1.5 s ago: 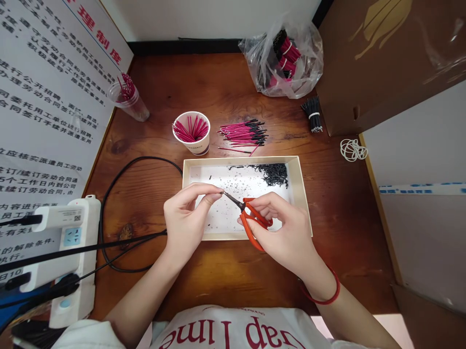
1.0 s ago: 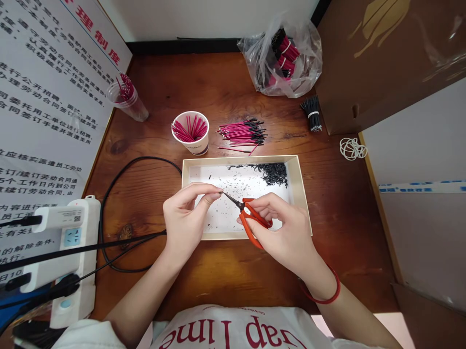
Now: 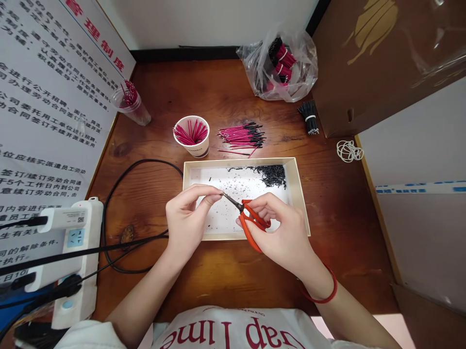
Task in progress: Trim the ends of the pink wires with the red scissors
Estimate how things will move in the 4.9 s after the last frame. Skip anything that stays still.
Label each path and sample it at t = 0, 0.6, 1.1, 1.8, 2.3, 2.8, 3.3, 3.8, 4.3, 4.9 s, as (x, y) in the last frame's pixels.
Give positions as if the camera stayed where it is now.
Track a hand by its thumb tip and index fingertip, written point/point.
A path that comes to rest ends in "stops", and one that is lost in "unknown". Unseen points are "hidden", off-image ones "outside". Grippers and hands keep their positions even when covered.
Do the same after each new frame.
red scissors: (248, 214) (258, 211) (256, 210) (264, 221) (266, 218) (269, 220) (260, 214) (270, 210) (260, 207) (253, 210)
pink wire with black tip: (219, 195) (211, 189) (208, 188) (210, 196) (224, 212) (226, 212) (219, 212) (223, 203) (221, 188) (224, 191)
left hand: (219, 192)/(223, 195) (211, 190)/(212, 191) (213, 196)/(213, 188) (218, 198)/(214, 188) (235, 211)/(227, 194) (240, 200)/(237, 201) (229, 194)/(221, 211) (232, 195)/(225, 194) (225, 190)/(226, 187) (227, 193)/(230, 191)
right hand: (241, 216)/(246, 217) (250, 209)/(258, 211) (250, 208)/(255, 208) (259, 217)/(264, 212) (259, 219)/(264, 216) (261, 212)/(265, 212) (253, 211)/(257, 209) (261, 208)/(268, 200) (255, 208)/(257, 205) (249, 210)/(249, 209)

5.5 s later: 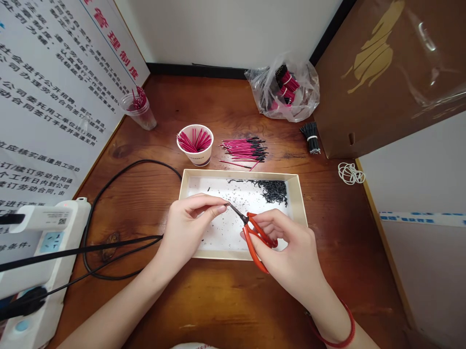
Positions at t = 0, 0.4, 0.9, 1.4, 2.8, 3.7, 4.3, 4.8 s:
red scissors: (253, 230) (252, 229) (252, 231) (252, 230) (251, 230) (272, 258) (275, 265) (275, 264)
pink wire with black tip: (224, 205) (224, 204) (224, 205) (224, 205) (224, 205) (236, 244) (241, 260) (238, 263)
left hand: (224, 206)/(230, 205) (224, 206)/(229, 206) (223, 205)/(231, 206) (223, 205)/(230, 206) (223, 205)/(231, 206) (245, 229)/(236, 218) (260, 241)/(234, 227) (257, 241)/(228, 236)
right hand: (248, 229)/(249, 230) (249, 229)/(249, 230) (249, 230)/(251, 231) (249, 230)/(250, 231) (253, 230)/(250, 230) (221, 259)/(248, 251) (229, 262)/(256, 257) (232, 261)/(255, 259)

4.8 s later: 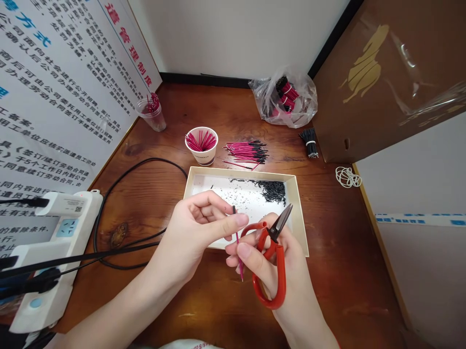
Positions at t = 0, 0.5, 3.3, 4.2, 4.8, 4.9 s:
red scissors: (271, 244) (276, 234) (188, 137) (247, 228) (255, 208) (253, 208)
pink wire with black tip: (238, 242) (252, 227) hidden hidden hidden hidden
pink wire with black tip: hidden hidden hidden (210, 202) (230, 214) (232, 207)
left hand: (255, 224)/(229, 220) (256, 229)/(254, 237) unknown
right hand: (233, 239)/(253, 243) (245, 224)/(277, 231) (195, 140)/(193, 132) (228, 220)/(243, 227) (223, 207)/(259, 198) (221, 206)/(256, 199)

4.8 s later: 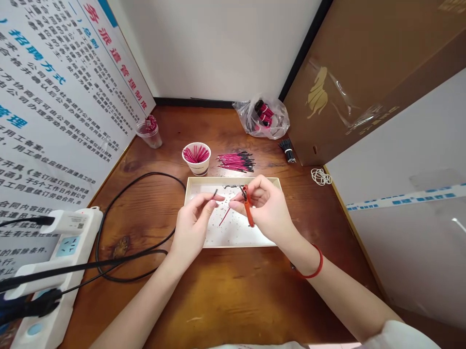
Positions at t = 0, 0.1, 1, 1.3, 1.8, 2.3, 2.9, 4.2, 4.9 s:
red scissors: (247, 204) (246, 204) (249, 209) (245, 216) stops
pink wire with black tip: (211, 199) (209, 202) (205, 203) stops
pink wire with black tip: (228, 211) (229, 206) (217, 198) stops
right hand: (222, 204)/(250, 197) (221, 204)/(248, 198) (247, 213)/(247, 206) (241, 217)/(242, 213) (240, 219)/(239, 216) stops

